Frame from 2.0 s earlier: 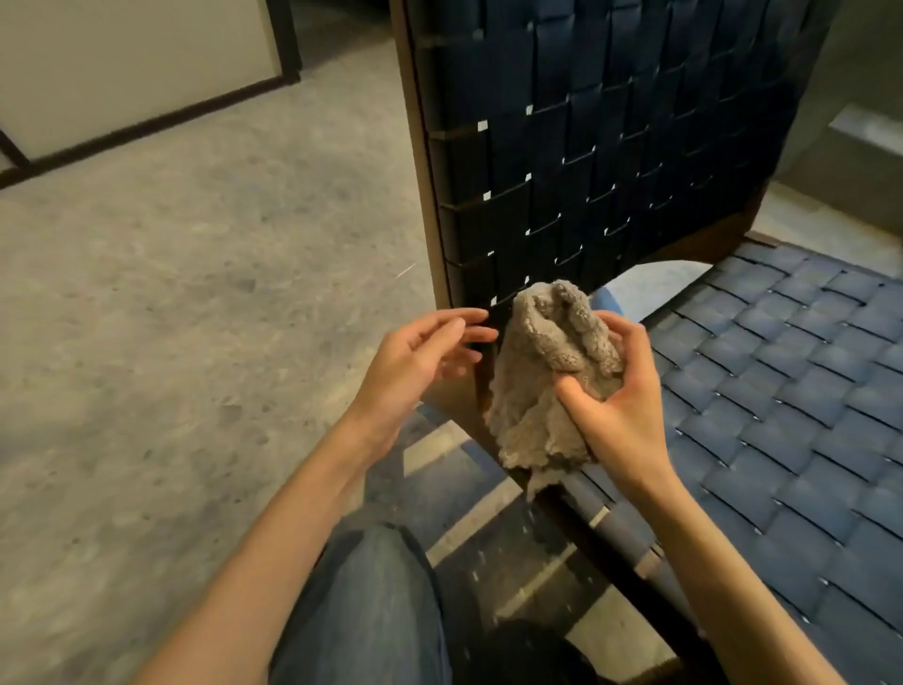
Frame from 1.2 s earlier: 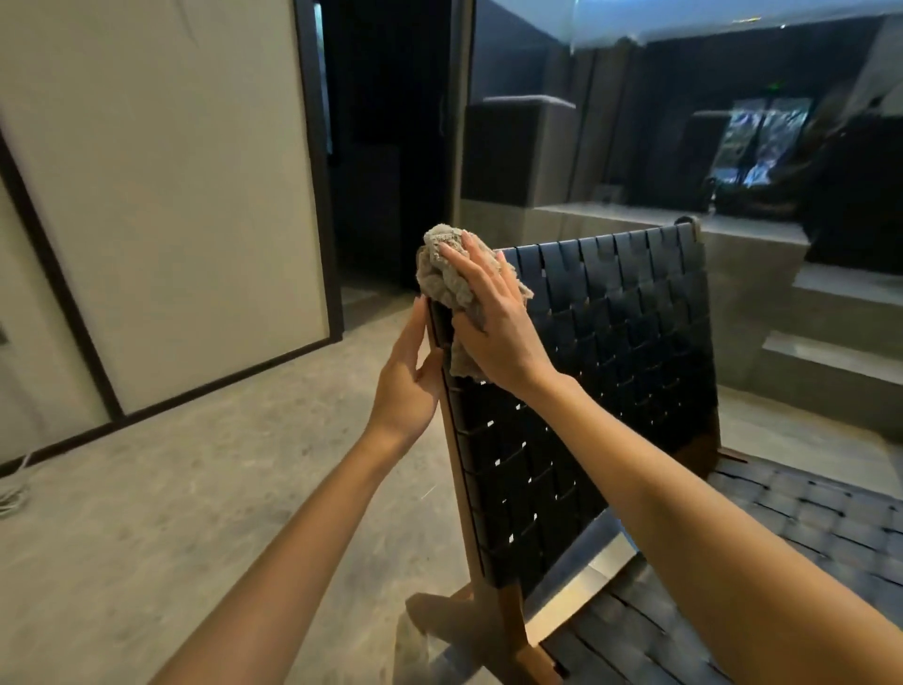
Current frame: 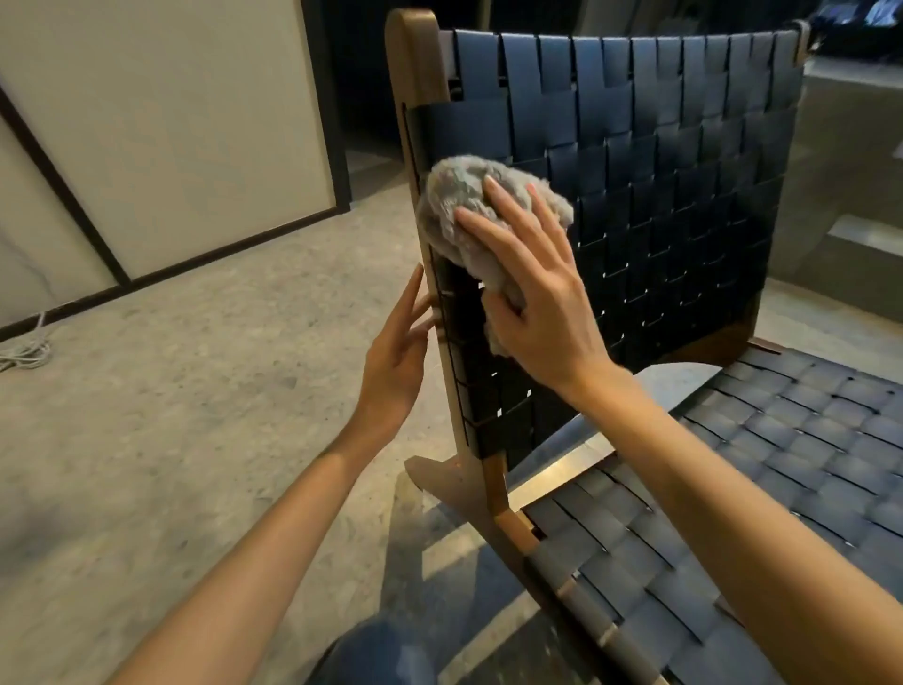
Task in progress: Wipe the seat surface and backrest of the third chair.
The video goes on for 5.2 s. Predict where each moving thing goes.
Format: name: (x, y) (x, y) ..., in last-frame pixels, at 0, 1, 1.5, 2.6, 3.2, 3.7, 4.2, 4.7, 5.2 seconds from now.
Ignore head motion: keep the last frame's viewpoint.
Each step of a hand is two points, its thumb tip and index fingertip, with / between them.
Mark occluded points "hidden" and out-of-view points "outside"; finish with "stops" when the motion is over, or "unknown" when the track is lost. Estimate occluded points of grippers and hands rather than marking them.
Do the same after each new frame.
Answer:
gray fluffy cleaning cloth: (483, 223) (415, 224) (448, 99) (477, 443) (492, 543) (552, 590) outside outside outside
left hand: (431, 325)/(424, 266) (350, 188)/(350, 196) (425, 56)/outside (495, 432)/(457, 400) (504, 525)/(499, 520) (579, 604)/(526, 557) outside/(677, 680) outside/(686, 661) outside
right hand: (480, 262)/(467, 214) (495, 161)/(487, 125) (515, 88)/(524, 49) (515, 437)/(504, 433) (523, 526)/(510, 510) (621, 599)/(581, 576) outside/(730, 680) outside/(744, 668) outside

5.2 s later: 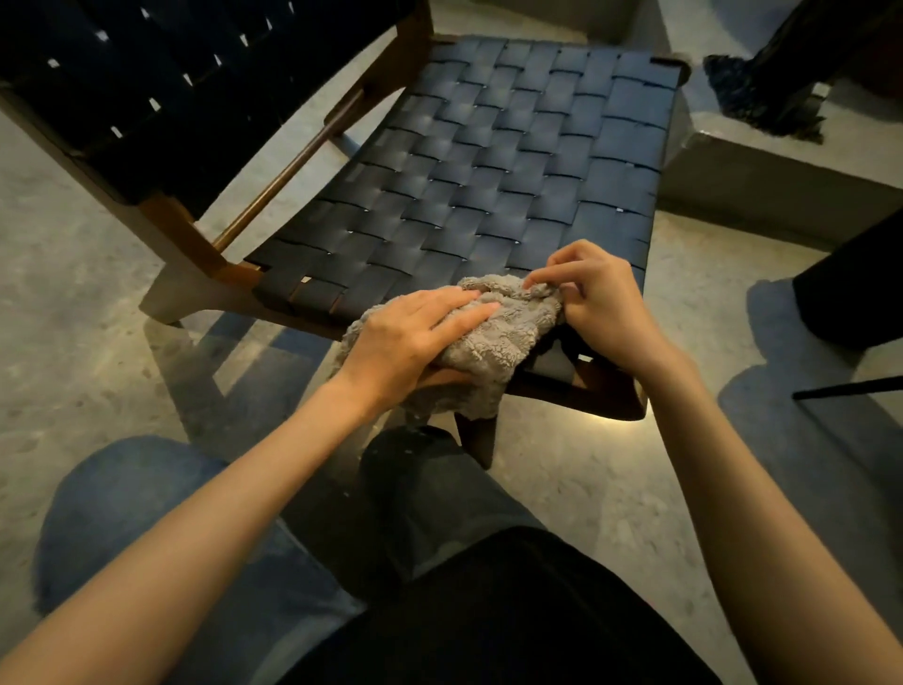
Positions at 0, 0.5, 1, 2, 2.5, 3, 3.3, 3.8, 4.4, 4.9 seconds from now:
gray fluffy cleaning cloth: (473, 339) (567, 366) (520, 354) (147, 308) (128, 284) (172, 293) (184, 301) (189, 310) (199, 304) (186, 308)
left hand: (482, 358)/(488, 296) (599, 399)/(611, 330) (502, 345)/(528, 314) (79, 350)/(70, 286) (148, 296)/(101, 249) (203, 282)/(173, 255) (175, 263)/(171, 248) (168, 290)/(165, 277) (178, 269)/(186, 262) (152, 275)/(170, 265)
right hand: (572, 287)/(529, 283) (658, 306)/(627, 292) (541, 265)/(536, 266) (174, 255)/(161, 246) (185, 280)/(185, 263) (166, 294)/(197, 243) (163, 281)/(202, 235) (178, 286)/(207, 244) (188, 283)/(197, 230) (195, 289)/(198, 234)

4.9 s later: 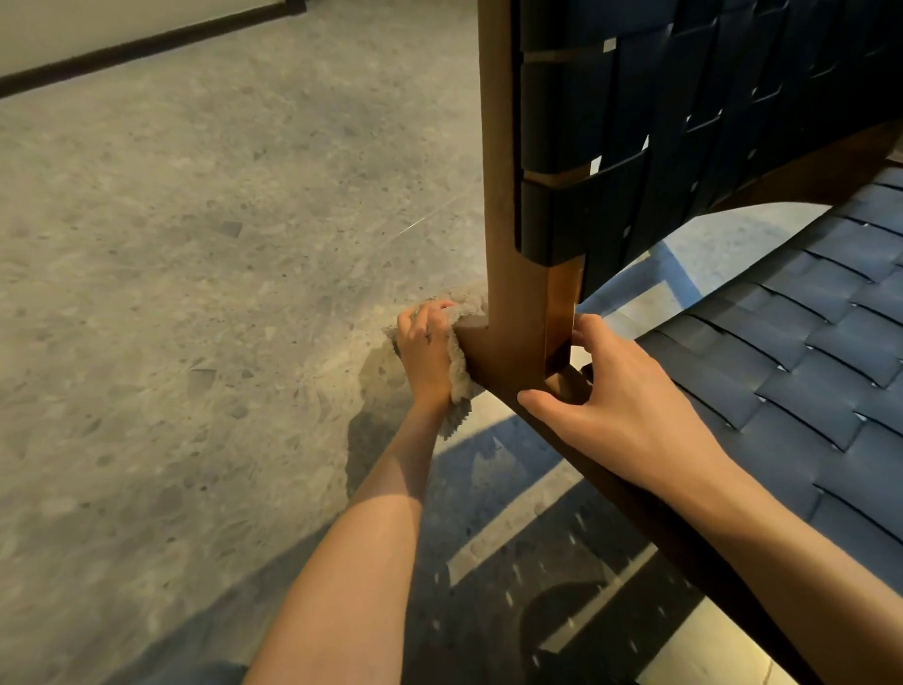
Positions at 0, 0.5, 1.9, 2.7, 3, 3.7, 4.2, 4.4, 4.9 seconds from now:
gray fluffy cleaning cloth: (444, 360) (456, 357) (493, 362) (536, 477) (626, 520) hidden hidden hidden hidden
left hand: (436, 313)/(454, 308) (446, 305)/(465, 304) (479, 304)/(493, 315) (490, 358)/(472, 381) (549, 377)/(535, 409) unknown
right hand: (514, 383)/(546, 311) (524, 348)/(538, 304) (542, 342)/(533, 327) (610, 449)/(630, 362) (613, 465)/(630, 372) unknown

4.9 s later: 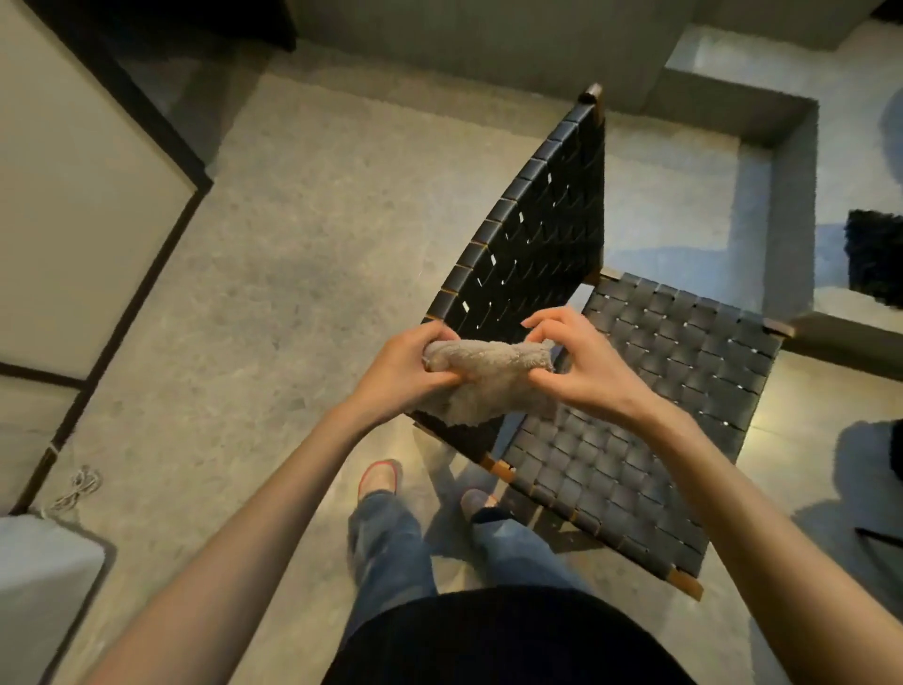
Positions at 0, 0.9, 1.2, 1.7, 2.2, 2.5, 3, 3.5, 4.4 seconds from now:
gray fluffy cleaning cloth: (487, 376) (448, 363) (469, 372) (477, 359) (484, 363) (484, 349) (484, 361) (498, 418) (502, 360)
left hand: (473, 372)/(467, 349) (445, 301)/(446, 263) (468, 301)/(468, 257) (467, 295)/(469, 257) (466, 297)/(470, 260) (464, 297)/(470, 261) (464, 295)/(467, 262) (463, 295)/(467, 261) (487, 265)/(491, 227)
right hand: (515, 368)/(517, 357) (457, 346)/(486, 353) (459, 346)/(488, 354) (479, 354)/(485, 339) (473, 355)/(498, 341) (467, 336)/(486, 322) (465, 356)/(482, 340) (496, 404)/(508, 404) (495, 347)/(505, 345)

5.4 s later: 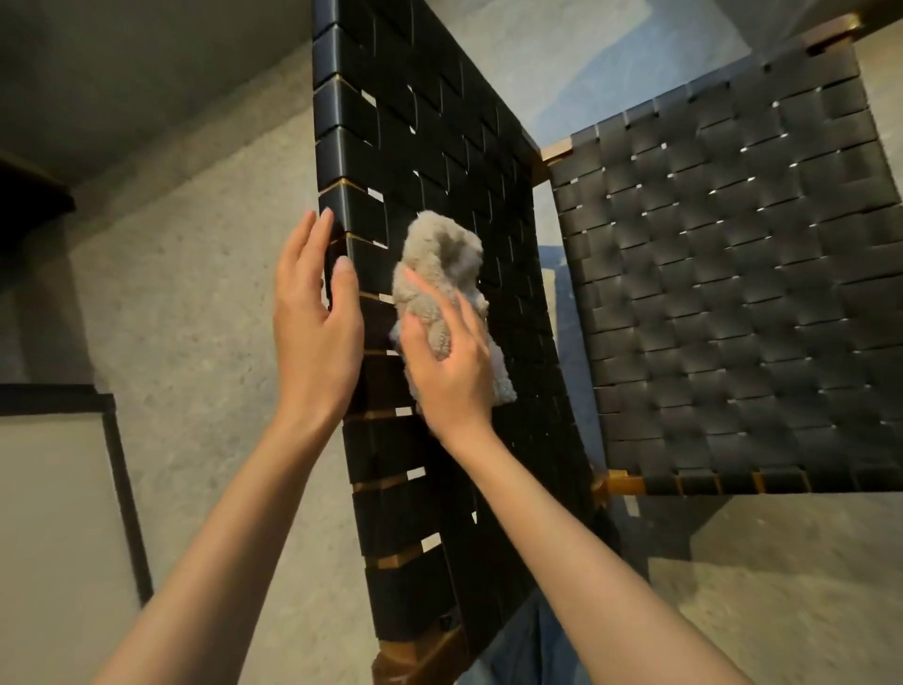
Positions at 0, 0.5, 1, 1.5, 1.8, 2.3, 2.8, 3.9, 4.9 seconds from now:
gray fluffy cleaning cloth: (444, 299) (553, 364) (405, 192) (540, 319) (519, 291) (433, 136) (531, 263) (523, 216) (515, 165)
left hand: (346, 255)/(325, 206) (383, 238)/(344, 166) (313, 204)/(290, 145) (370, 164)/(324, 93) (362, 154)/(324, 89) (343, 81)/(319, 27) (355, 97)/(326, 21) (362, 32)/outside (347, 23)/outside
right hand: (409, 315)/(419, 275) (541, 346)/(551, 343) (362, 211)/(357, 162) (534, 303)/(546, 305) (513, 279)/(518, 274) (403, 151)/(407, 118) (528, 243)/(534, 255) (521, 188)/(527, 203) (509, 133)/(512, 149)

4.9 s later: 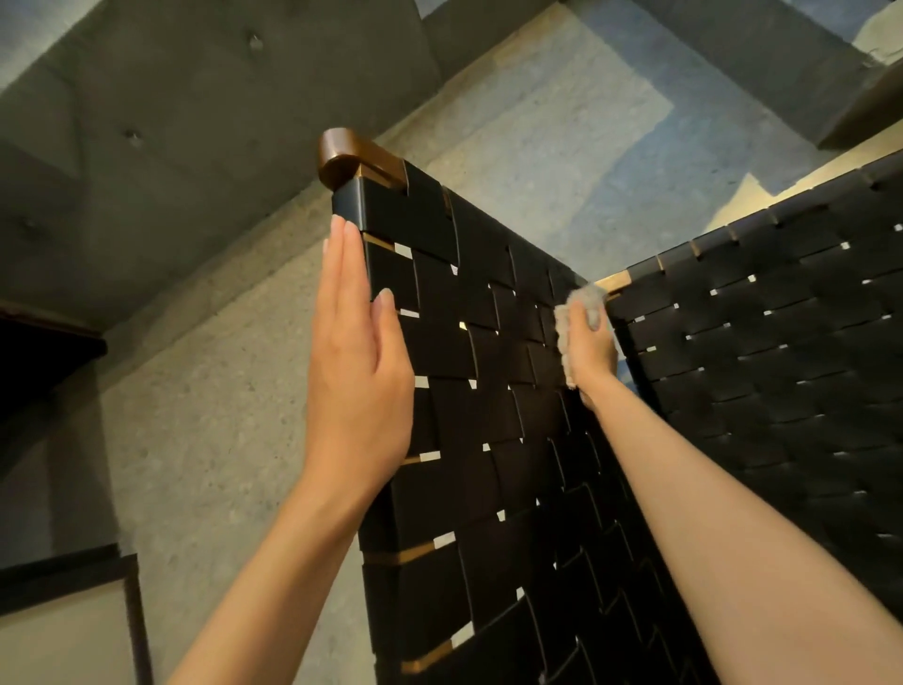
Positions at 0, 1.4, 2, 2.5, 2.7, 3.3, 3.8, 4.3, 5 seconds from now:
gray fluffy cleaning cloth: (580, 332) outside outside (504, 490) (470, 316) (511, 324) outside outside (539, 295)
left hand: (384, 294)/(346, 216) outside outside outside/(355, 603) (432, 558)/(358, 461) (451, 592)/(367, 496) outside outside (421, 408)/(344, 318)
right hand: (572, 302)/(571, 309) outside outside (465, 488)/(466, 409) (433, 293)/(442, 244) (494, 309)/(507, 278) outside outside (521, 256)/(527, 239)

